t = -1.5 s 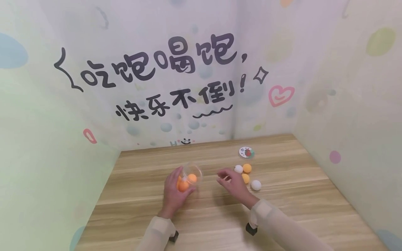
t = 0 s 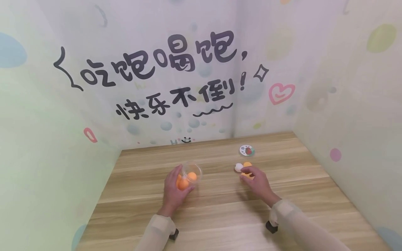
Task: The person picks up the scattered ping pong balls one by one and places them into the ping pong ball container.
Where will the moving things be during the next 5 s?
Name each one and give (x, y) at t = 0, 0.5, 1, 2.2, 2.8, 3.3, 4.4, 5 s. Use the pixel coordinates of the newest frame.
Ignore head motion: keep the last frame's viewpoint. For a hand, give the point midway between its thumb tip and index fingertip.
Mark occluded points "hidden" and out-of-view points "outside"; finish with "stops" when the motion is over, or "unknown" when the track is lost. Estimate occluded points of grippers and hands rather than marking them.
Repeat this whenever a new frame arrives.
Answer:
white ping pong ball: hidden hidden hidden (254, 184) (255, 184) (254, 183) (247, 178) (234, 176)
right hand: (240, 173) (247, 173) (249, 175) (250, 181) (251, 183) (250, 183) (243, 178) (230, 177)

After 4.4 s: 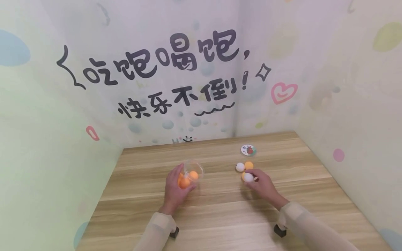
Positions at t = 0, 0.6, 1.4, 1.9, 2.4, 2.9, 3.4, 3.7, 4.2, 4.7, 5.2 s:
white ping pong ball: (249, 178) (235, 176) (224, 174) (215, 173) (209, 173) (205, 172) (202, 171) (200, 171) (199, 173) stops
right hand: (244, 177) (231, 176) (221, 174) (211, 173) (205, 172) (201, 170) (197, 170) (195, 170) stops

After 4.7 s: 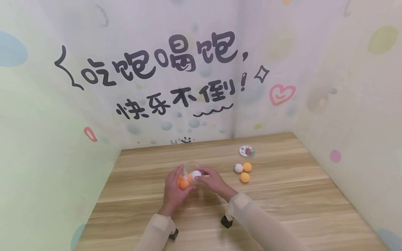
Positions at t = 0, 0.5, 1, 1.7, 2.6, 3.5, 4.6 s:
white ping pong ball: (196, 176) (195, 176) (193, 178) (188, 179) stops
right hand: (194, 173) (195, 174) (206, 172) (236, 167) (240, 173) (240, 176) (241, 177)

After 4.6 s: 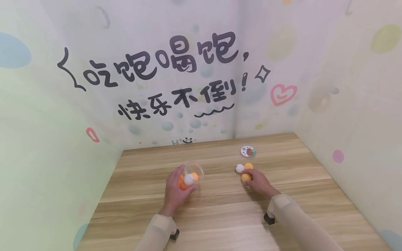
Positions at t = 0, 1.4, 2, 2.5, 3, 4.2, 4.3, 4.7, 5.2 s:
orange ping pong ball: (246, 178) (235, 175) (228, 174) (220, 173) (212, 173) (200, 172) stops
right hand: (242, 178) (231, 175) (224, 174) (216, 173) (207, 174) (197, 171) stops

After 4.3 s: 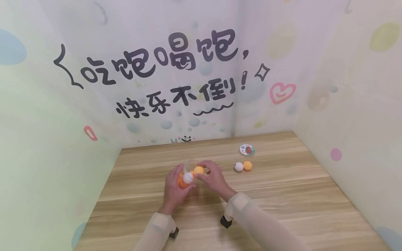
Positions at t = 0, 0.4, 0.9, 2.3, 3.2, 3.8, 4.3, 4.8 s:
clear plastic ball container: (189, 174) (189, 174) (188, 175) (182, 178) stops
white ping pong ball: (188, 178) (188, 178) (187, 178) (176, 174) hidden hidden hidden hidden
orange ping pong ball: (199, 171) (198, 172) (197, 173) (184, 171) (177, 175) stops
left hand: (188, 174) (189, 174) (188, 174) (180, 172) stops
right hand: (195, 169) (195, 170) (196, 169) (221, 163) (243, 161) (243, 163) (244, 166) (246, 167)

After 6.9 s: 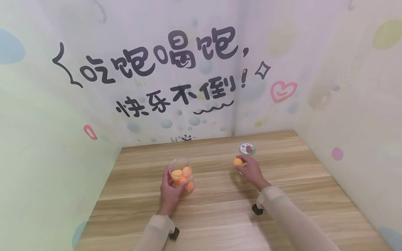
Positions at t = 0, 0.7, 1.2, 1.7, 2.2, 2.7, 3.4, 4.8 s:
orange ping pong ball: (238, 162) (226, 161) (216, 164) (208, 165) (199, 165) (193, 165) (185, 165) (183, 171)
right hand: (235, 161) (223, 160) (213, 163) (205, 164) (197, 164) (190, 163) (182, 163) (193, 168)

